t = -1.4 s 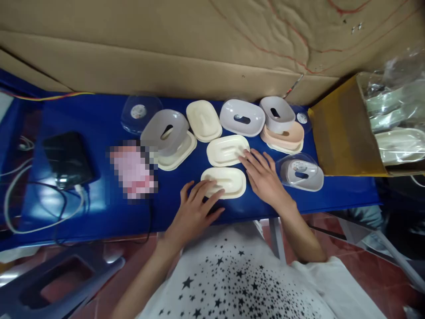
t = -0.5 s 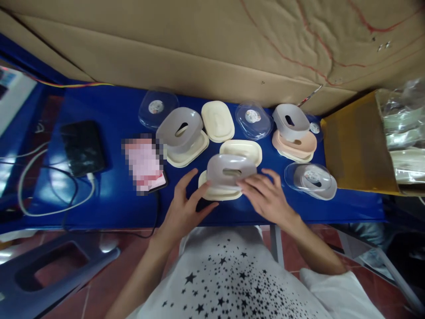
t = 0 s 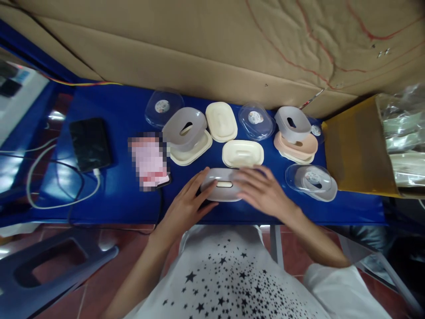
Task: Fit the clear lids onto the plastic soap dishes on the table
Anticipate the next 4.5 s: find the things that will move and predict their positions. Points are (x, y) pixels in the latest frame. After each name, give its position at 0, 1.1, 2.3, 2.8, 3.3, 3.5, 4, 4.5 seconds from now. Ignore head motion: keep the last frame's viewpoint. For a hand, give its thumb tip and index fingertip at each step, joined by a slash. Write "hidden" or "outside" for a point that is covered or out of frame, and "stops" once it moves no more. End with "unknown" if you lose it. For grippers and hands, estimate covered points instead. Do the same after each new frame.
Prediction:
grey slotted soap tray: (224, 184) (228, 193) (199, 175) stops
clear lid with sticker: (256, 121) (227, 191) (199, 173) stops
cream soap dish base: (243, 154) (243, 154) (243, 154) (245, 168) (239, 183) hidden hidden hidden
peach slotted soap tray: (297, 144) (297, 144) (297, 144) (298, 144) (259, 175) (252, 182) (244, 192) (246, 190)
clear lid with sticker: (308, 179) (308, 179) (287, 171) (298, 174) (298, 174) (298, 174) (298, 174) (288, 183)
left hand: (214, 201)/(220, 182) (218, 205)/(219, 177) (219, 196)/(237, 187) (249, 192)/(259, 183) (231, 204)/(251, 198) (230, 203)/(247, 195) (229, 209)/(238, 204) (232, 208)/(239, 200)
right hand: (237, 191)/(232, 182) (235, 207)/(223, 190) (279, 185)/(279, 171) (300, 156)/(296, 145) (269, 193)/(255, 189) (259, 200)/(245, 197) (249, 212)/(239, 207) (275, 194)/(282, 168)

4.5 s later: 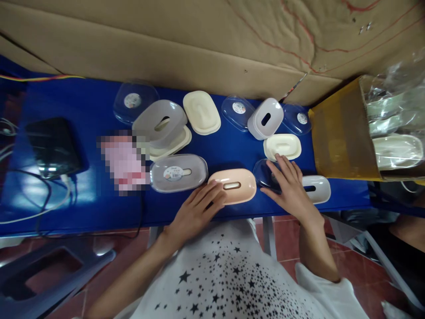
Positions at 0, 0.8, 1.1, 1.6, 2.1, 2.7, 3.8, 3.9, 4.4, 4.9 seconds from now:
peach slotted soap tray: (232, 186) (230, 188) (229, 188) (234, 188) (233, 187) (226, 148) stops
clear lid with sticker: (269, 176) (262, 176) (230, 188) (234, 187) (234, 186) (227, 148) stops
cream soap dish base: (282, 146) (282, 146) (282, 146) (282, 146) (282, 146) (282, 146) (265, 197) (267, 199) hidden hidden
grey slotted soap tray: (314, 189) (314, 189) (314, 189) (314, 189) (314, 189) (288, 188) (270, 178) (263, 183) (239, 197) (235, 191)
left hand: (219, 204)/(226, 196) (215, 205)/(220, 201) (216, 204)/(222, 191) (219, 204)/(225, 188) (221, 202)/(228, 185) (251, 201)/(265, 181) (249, 193)/(266, 185) (246, 203)/(261, 195) (229, 211)/(233, 206) (224, 204)/(230, 199)
right hand: (263, 187)/(267, 161) (256, 193)/(258, 165) (233, 205)/(221, 189) (234, 206)/(226, 187) (232, 203)/(222, 184) (278, 197)/(285, 175) (268, 199)/(270, 186) (258, 206)/(260, 193) (274, 156)/(265, 138) (290, 147)/(286, 131)

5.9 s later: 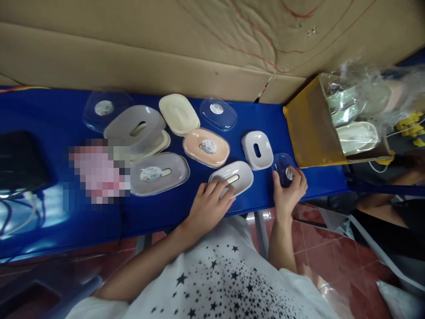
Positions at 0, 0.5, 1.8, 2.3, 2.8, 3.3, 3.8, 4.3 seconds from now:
grey slotted soap tray: (159, 174) (159, 174) (159, 174) (159, 174) (159, 174) (191, 179) (215, 180) (215, 180)
clear lid with sticker: (157, 174) (157, 174) (157, 174) (157, 174) (157, 174) (190, 178) (215, 179) (215, 179)
grey slotted soap tray: (231, 179) (231, 187) (232, 187) (269, 153) stops
clear lid with sticker: (286, 170) (233, 189) (234, 186) (271, 153) stops
grey slotted soap tray: (135, 128) (135, 128) (135, 128) (135, 128) (135, 128) (135, 128) (136, 130) (158, 163)
clear lid with sticker: (218, 113) (218, 113) (218, 113) (218, 113) (230, 129) (239, 126) (234, 128) (231, 120)
grey slotted soap tray: (257, 150) (257, 150) (258, 128) (259, 117) stops
left hand: (233, 196)/(234, 190) (221, 204)/(219, 183) (221, 204)/(223, 180) (222, 191)/(228, 170) (219, 192)/(224, 174) (199, 195)/(200, 179) (151, 151)/(140, 134) (154, 191)/(157, 179)
right hand: (276, 171)/(290, 166) (242, 206)/(242, 187) (260, 144)/(269, 129) (229, 134)/(226, 116) (233, 144)/(236, 135) (246, 136)/(248, 122) (240, 143)/(240, 126) (216, 175)/(206, 167)

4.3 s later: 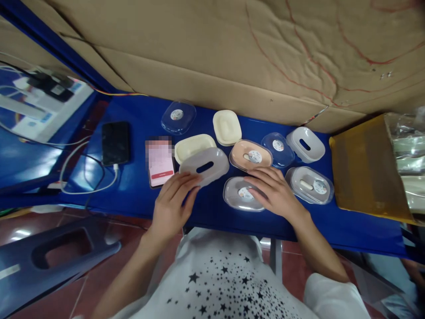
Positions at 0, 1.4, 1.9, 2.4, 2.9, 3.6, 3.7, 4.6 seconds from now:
grey slotted soap tray: (246, 194) (248, 184) (264, 187) stops
clear lid with sticker: (246, 193) (248, 183) (265, 186) stops
grey slotted soap tray: (205, 167) (206, 179) (214, 182) (216, 182) (221, 185) (214, 188) (213, 188) (209, 186)
clear lid with sticker: (278, 149) (278, 149) (278, 149) (278, 149) (283, 136) (211, 186) (210, 188) (206, 186)
grey slotted soap tray: (305, 144) (305, 144) (305, 144) (309, 140) (315, 145) stops
left hand: (197, 189)/(203, 181) (204, 198)/(205, 195) (207, 201)/(216, 195) (208, 197)/(208, 179) (209, 202)/(206, 178) (208, 202)/(206, 174) (207, 204)/(206, 176) (207, 202)/(204, 172)
right hand: (249, 190)/(242, 180) (240, 200)/(230, 185) (301, 156)/(308, 138) (295, 151)/(304, 136) (283, 146)/(290, 129) (234, 200)/(215, 191) (233, 200)/(213, 195) (230, 198)/(208, 191)

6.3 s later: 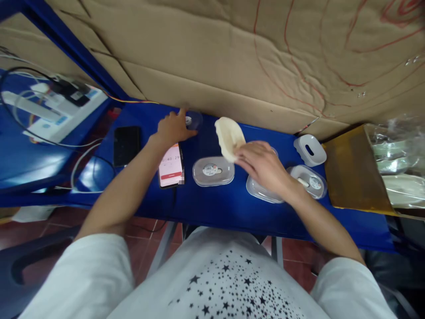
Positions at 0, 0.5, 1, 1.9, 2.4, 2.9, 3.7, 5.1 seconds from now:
cream soap dish base: (230, 139) (232, 210) (235, 206) (236, 202) hidden hidden hidden hidden
grey slotted soap tray: (310, 150) (310, 150) (310, 150) (310, 148) (238, 202) stops
clear lid with sticker: (189, 121) (235, 209) (234, 207) (209, 200) (214, 199) (220, 198) (233, 202) (234, 202)
left hand: (204, 129)/(185, 111) (221, 223)/(243, 205) (220, 220)/(247, 205) (208, 219)/(206, 191) unknown
right hand: (236, 163)/(235, 161) (251, 228)/(244, 228) (240, 228)/(236, 213) (325, 159)/(319, 153) (244, 223)/(236, 220) (236, 223)/(227, 220) (244, 221)/(241, 208) (243, 220)/(239, 207)

